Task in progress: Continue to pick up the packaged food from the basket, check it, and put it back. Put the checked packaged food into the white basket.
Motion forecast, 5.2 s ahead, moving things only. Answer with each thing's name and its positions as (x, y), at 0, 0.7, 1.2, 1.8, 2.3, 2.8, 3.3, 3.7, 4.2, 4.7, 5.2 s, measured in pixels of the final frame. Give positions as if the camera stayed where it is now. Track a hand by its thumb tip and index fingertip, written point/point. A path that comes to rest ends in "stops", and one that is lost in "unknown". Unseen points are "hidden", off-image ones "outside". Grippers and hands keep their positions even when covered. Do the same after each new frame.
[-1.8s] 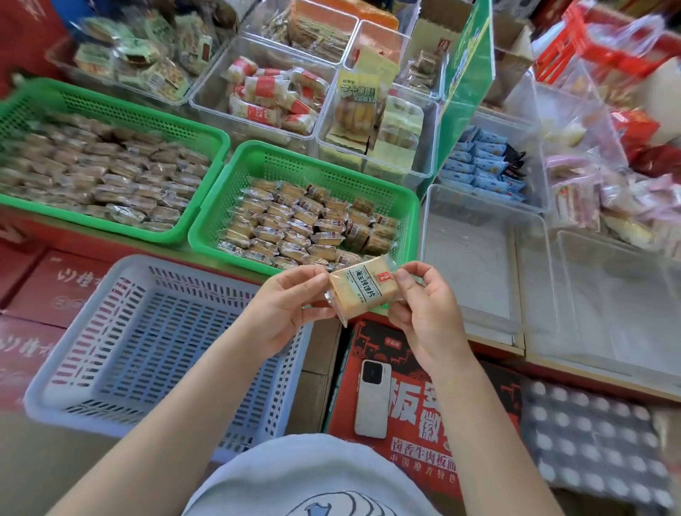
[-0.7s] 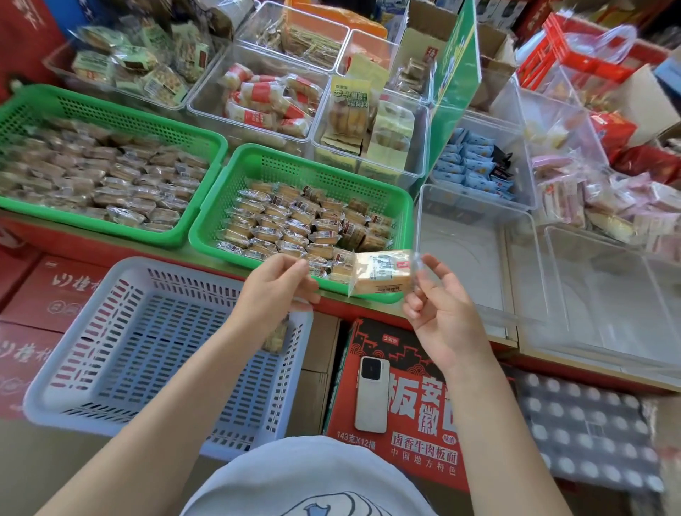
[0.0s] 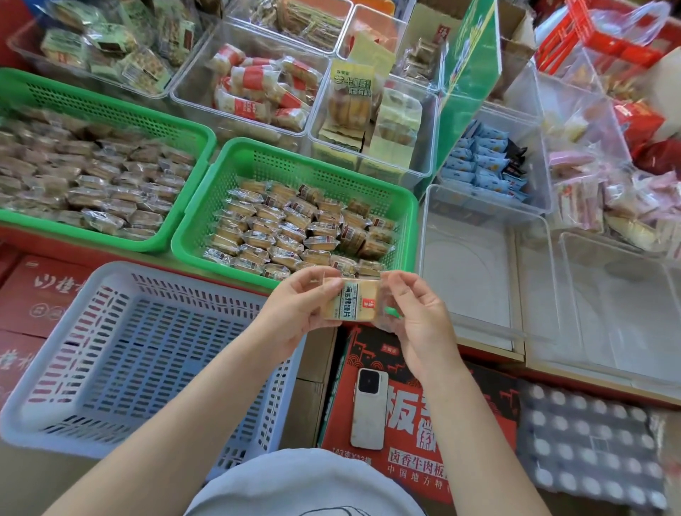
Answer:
wrapped cracker packet: (353, 300) (358, 239) (344, 245) (346, 251) stops
wrapped cracker packet: (355, 219) (355, 219) (355, 219) (355, 219) (352, 217) (360, 223) (382, 227) (363, 280) (352, 319) (341, 351) (344, 328)
left hand: (342, 281)/(342, 278) (335, 257)/(336, 232) (331, 258)/(324, 258) (339, 261)/(341, 236) (343, 259)/(342, 232) (343, 260)/(342, 232) (341, 238)/(342, 235) (338, 260)/(350, 261) (317, 302)/(335, 295) (363, 350)/(358, 322) (338, 341)/(336, 305)
right hand: (386, 276)/(380, 278) (363, 250)/(371, 236) (344, 254)/(347, 240) (354, 229)/(356, 218) (353, 236)/(357, 229) (357, 219)/(368, 221) (392, 225)/(390, 235) (389, 251)/(371, 266) (387, 305)/(376, 307) (366, 344)/(366, 346) (370, 319)/(368, 320)

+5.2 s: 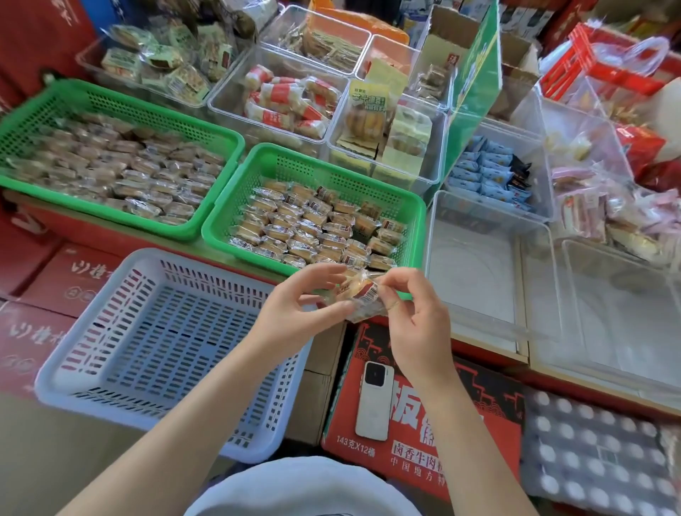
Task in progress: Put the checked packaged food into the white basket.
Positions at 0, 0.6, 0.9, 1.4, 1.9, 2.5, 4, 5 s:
wrapped cracker packet: (356, 294) (282, 323) (281, 314) hidden hidden hidden hidden hidden
wrapped cracker packet: (364, 226) (364, 226) (364, 226) (364, 226) (363, 222) (369, 224) (369, 253) (392, 283)
left hand: (351, 304)/(350, 273) (272, 335)/(267, 329) (274, 320)/(270, 315) (354, 242)/(350, 223) (350, 254)/(351, 231) (348, 254)/(350, 232) (346, 238)/(350, 234) (368, 287)/(361, 279)
right hand: (380, 286)/(378, 285) (298, 341)/(300, 325) (301, 337)/(302, 319) (350, 263)/(348, 269) (362, 226)/(370, 215) (367, 227)/(378, 222) (400, 237)/(381, 249) (429, 282)/(411, 290)

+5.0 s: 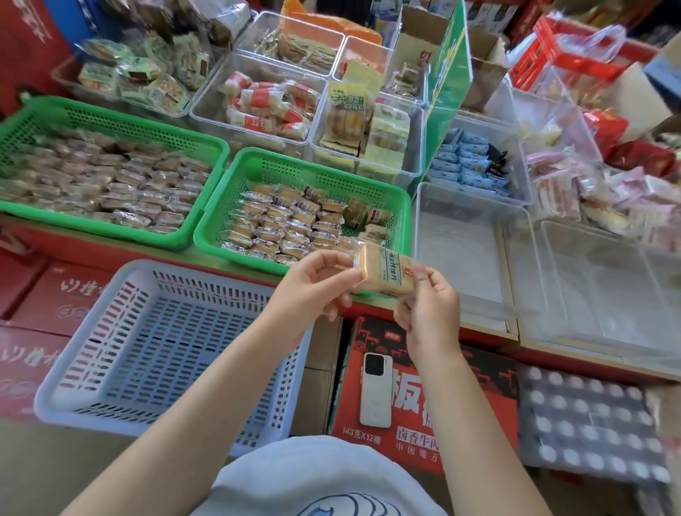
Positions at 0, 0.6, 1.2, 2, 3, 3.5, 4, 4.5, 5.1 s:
wrapped cracker packet: (384, 269) (386, 275) (389, 265) (377, 265) (372, 197) (351, 215) (351, 207) (357, 216) (357, 216)
left hand: (362, 273)/(354, 267) (356, 286)/(349, 295) (356, 272)/(357, 269) (344, 253)/(342, 259) (343, 215)/(344, 191) (343, 221)/(338, 204) (349, 225)/(349, 210) (349, 229)/(348, 217) (349, 229)/(348, 217)
right hand: (418, 267)/(402, 275) (432, 257)/(417, 265) (429, 255)/(413, 263) (412, 253)/(399, 262) (377, 202)/(388, 194) (355, 228)/(358, 216) (361, 214)/(361, 214) (356, 232)/(354, 233) (372, 233)/(365, 234)

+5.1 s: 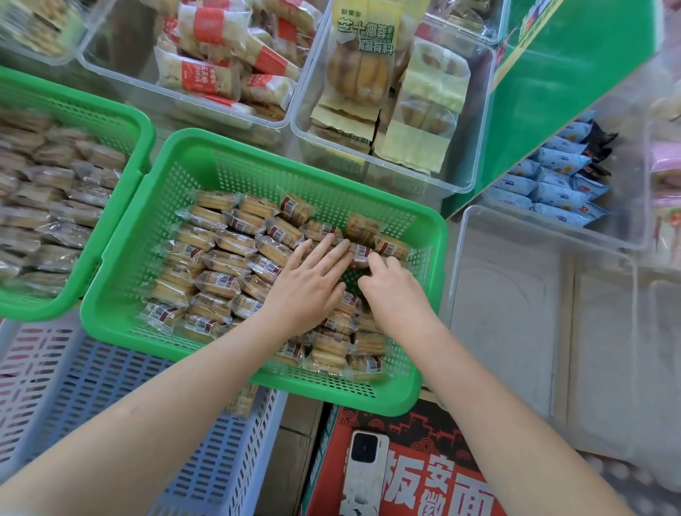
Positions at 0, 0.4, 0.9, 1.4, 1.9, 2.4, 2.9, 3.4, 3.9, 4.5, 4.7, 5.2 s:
wrapped cracker packet: (362, 228) (356, 226) (354, 230) (398, 220) (371, 368) (360, 477) outside outside (398, 341) (362, 229) (353, 232) (357, 239)
left hand: (344, 281)/(346, 250) (346, 281)/(349, 246) (346, 281)/(351, 249) (346, 278)/(356, 252) (324, 390)/(351, 366) outside outside outside (296, 362)/(286, 317) (318, 348)/(316, 292) (317, 346)/(313, 289) (309, 346)/(310, 290)
right hand: (379, 289)/(369, 283) (376, 232)/(370, 225) (379, 235)/(375, 227) (410, 234)/(418, 228) (424, 392)/(388, 389) outside outside outside (400, 386)/(416, 352) (384, 244)/(376, 234) (378, 240)/(369, 238) (316, 327)/(322, 338)

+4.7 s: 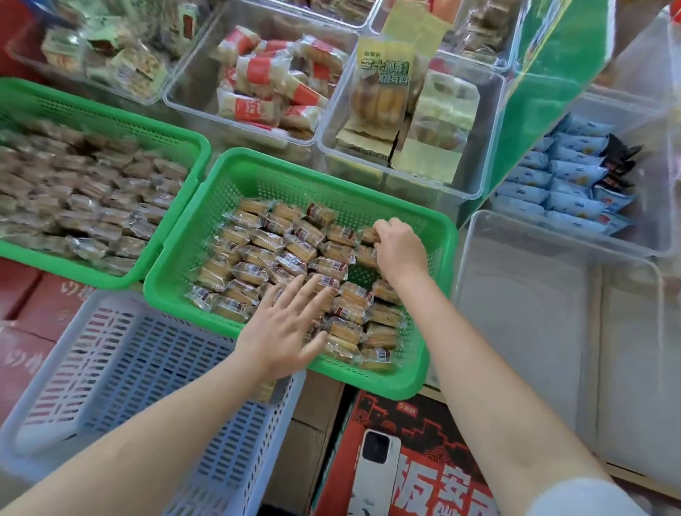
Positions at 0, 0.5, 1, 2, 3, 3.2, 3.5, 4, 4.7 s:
wrapped cracker packet: hidden hidden hidden (225, 388) (183, 471) (172, 478) (212, 433) (255, 415) (243, 409)
left hand: (329, 328)/(328, 280) (322, 327)/(326, 280) (266, 346)/(274, 318) (171, 378)/(213, 346) (108, 444)/(149, 417) (111, 439)/(146, 423) (144, 454)/(145, 430) (173, 429)/(180, 429) (182, 393)/(230, 368)
right hand: (391, 241)/(383, 239) (329, 310)/(334, 320) (317, 334)/(325, 348) (274, 386)/(260, 382) (248, 439)/(250, 440) (227, 450)/(212, 435) (275, 421)/(261, 423) (297, 415)/(275, 432) (300, 376)/(278, 365)

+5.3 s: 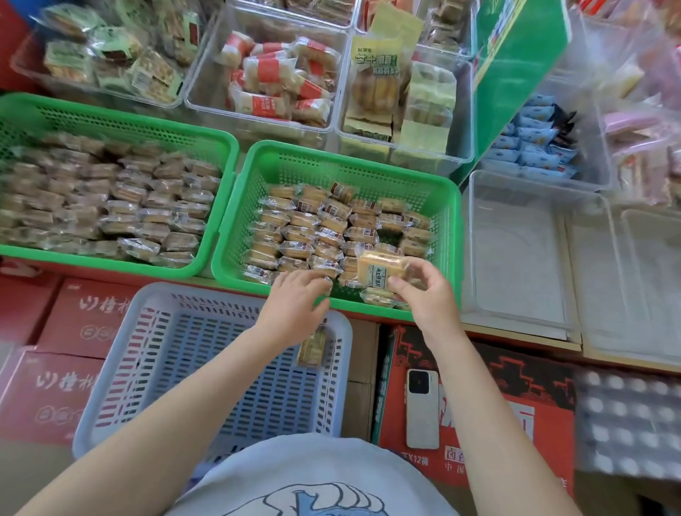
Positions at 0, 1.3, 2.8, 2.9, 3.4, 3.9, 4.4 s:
wrapped cracker packet: (381, 271) (358, 289) hidden hidden hidden hidden hidden
wrapped cracker packet: hidden hidden (358, 266) (359, 266) (404, 245) (372, 283) (361, 317)
left hand: (327, 295)/(331, 280) (357, 307)/(349, 278) (356, 310)/(349, 289) (356, 310)/(350, 289) (355, 288)/(356, 276) (337, 281)/(344, 277) (320, 299)/(327, 313)
right hand: (388, 278)/(396, 262) (362, 277)/(372, 275) (381, 267)/(372, 263) (383, 264)/(374, 262) (437, 249)/(430, 248) (403, 276)/(396, 279) (403, 307)/(395, 348)

